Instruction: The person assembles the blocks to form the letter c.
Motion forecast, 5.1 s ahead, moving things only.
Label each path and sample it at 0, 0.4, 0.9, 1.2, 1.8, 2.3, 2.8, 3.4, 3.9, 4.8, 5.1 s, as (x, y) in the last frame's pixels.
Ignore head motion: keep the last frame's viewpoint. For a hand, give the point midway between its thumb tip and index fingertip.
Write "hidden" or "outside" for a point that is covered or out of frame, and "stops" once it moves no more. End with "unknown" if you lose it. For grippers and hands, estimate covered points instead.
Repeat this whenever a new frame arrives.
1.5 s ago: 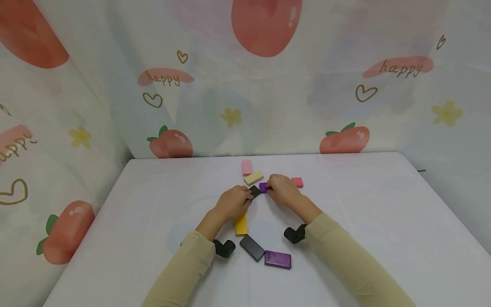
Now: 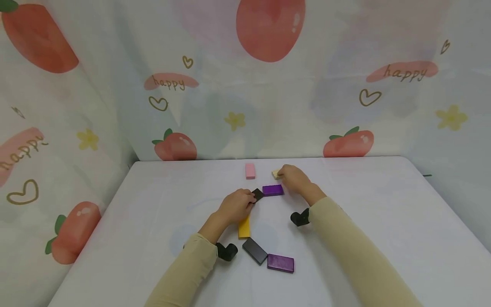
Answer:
natural wood rectangular block: (278, 174) (292, 173) (311, 177) (314, 181) (318, 192) (315, 205) (313, 211) (311, 219) (309, 227) (305, 237) (304, 242)
left hand: (263, 202) (263, 202) (263, 202) (265, 201) (266, 230) (281, 261) (288, 267) stops
right hand: (289, 176) (304, 174) (323, 180) (327, 183) (329, 196) (324, 212) (322, 220) (319, 227) (319, 234) (315, 248) (313, 253)

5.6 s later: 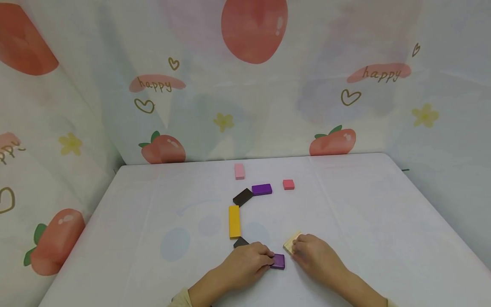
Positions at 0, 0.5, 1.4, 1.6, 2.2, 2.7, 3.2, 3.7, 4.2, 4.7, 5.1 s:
natural wood rectangular block: (292, 244) (292, 249) (292, 250) (292, 256) (292, 258) stops
right hand: (301, 254) (301, 260) (302, 262) (298, 259) (293, 257) (293, 258) (293, 260) stops

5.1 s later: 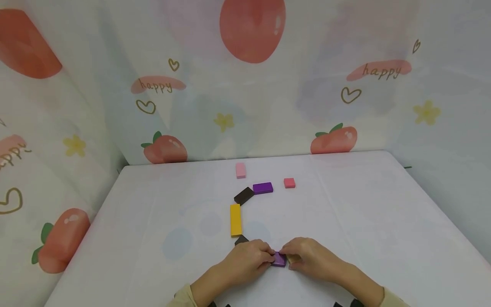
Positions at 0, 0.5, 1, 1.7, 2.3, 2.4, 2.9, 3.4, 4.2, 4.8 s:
light pink rectangular block: (241, 171) (241, 171) (241, 171) (241, 171) (241, 171) (241, 171) (241, 171) (240, 170) (251, 167) (277, 165)
left hand: (281, 261) (282, 260) (282, 260) (277, 237) (266, 206) (266, 203) (268, 192) stops
right hand: (292, 260) (293, 259) (291, 257) (277, 215) (267, 189) (267, 184) (260, 170) (254, 173) (262, 172) (289, 172)

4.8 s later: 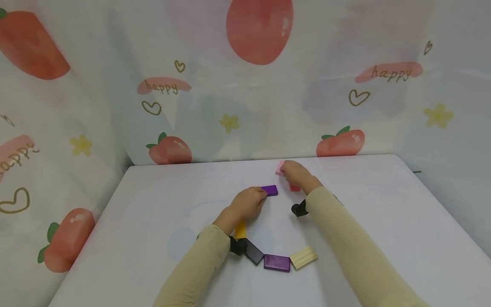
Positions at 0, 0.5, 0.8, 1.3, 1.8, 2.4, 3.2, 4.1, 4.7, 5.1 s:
light pink rectangular block: (282, 168) (296, 172) (301, 176) (307, 182) (307, 193) (300, 196) (291, 193) (285, 191) stops
right hand: (294, 175) (308, 177) (313, 179) (318, 186) (318, 196) (309, 200) (301, 196) (296, 193) stops

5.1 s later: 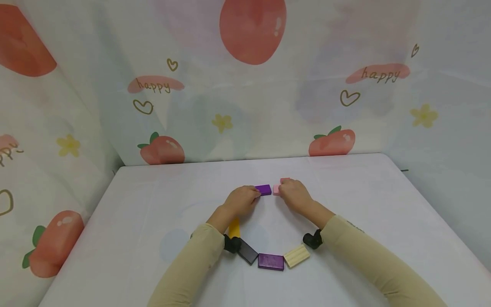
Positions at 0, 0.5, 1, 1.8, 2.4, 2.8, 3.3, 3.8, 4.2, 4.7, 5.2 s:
small coral pink square block: (285, 180) (285, 180) (285, 180) (285, 180) (285, 180) (285, 180) (288, 182) (302, 190) (304, 197) (306, 203) (307, 207)
left hand: (269, 196) (268, 196) (268, 196) (268, 197) (268, 196) (268, 195) (271, 193) (278, 220) (287, 251) (295, 265) (297, 270)
right hand: (289, 192) (287, 191) (287, 191) (288, 191) (292, 182) (297, 179) (298, 184) (309, 191) (313, 196) (312, 207) (313, 209)

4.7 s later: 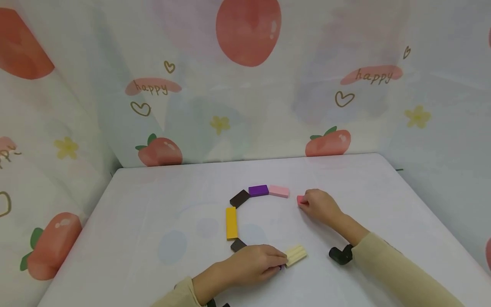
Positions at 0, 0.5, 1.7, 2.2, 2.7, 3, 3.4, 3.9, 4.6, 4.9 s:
small coral pink square block: (302, 201) (302, 205) (301, 222) (302, 228) (303, 234) (303, 237) stops
right hand: (309, 206) (309, 209) (309, 228) (310, 235) (311, 242) (312, 245) stops

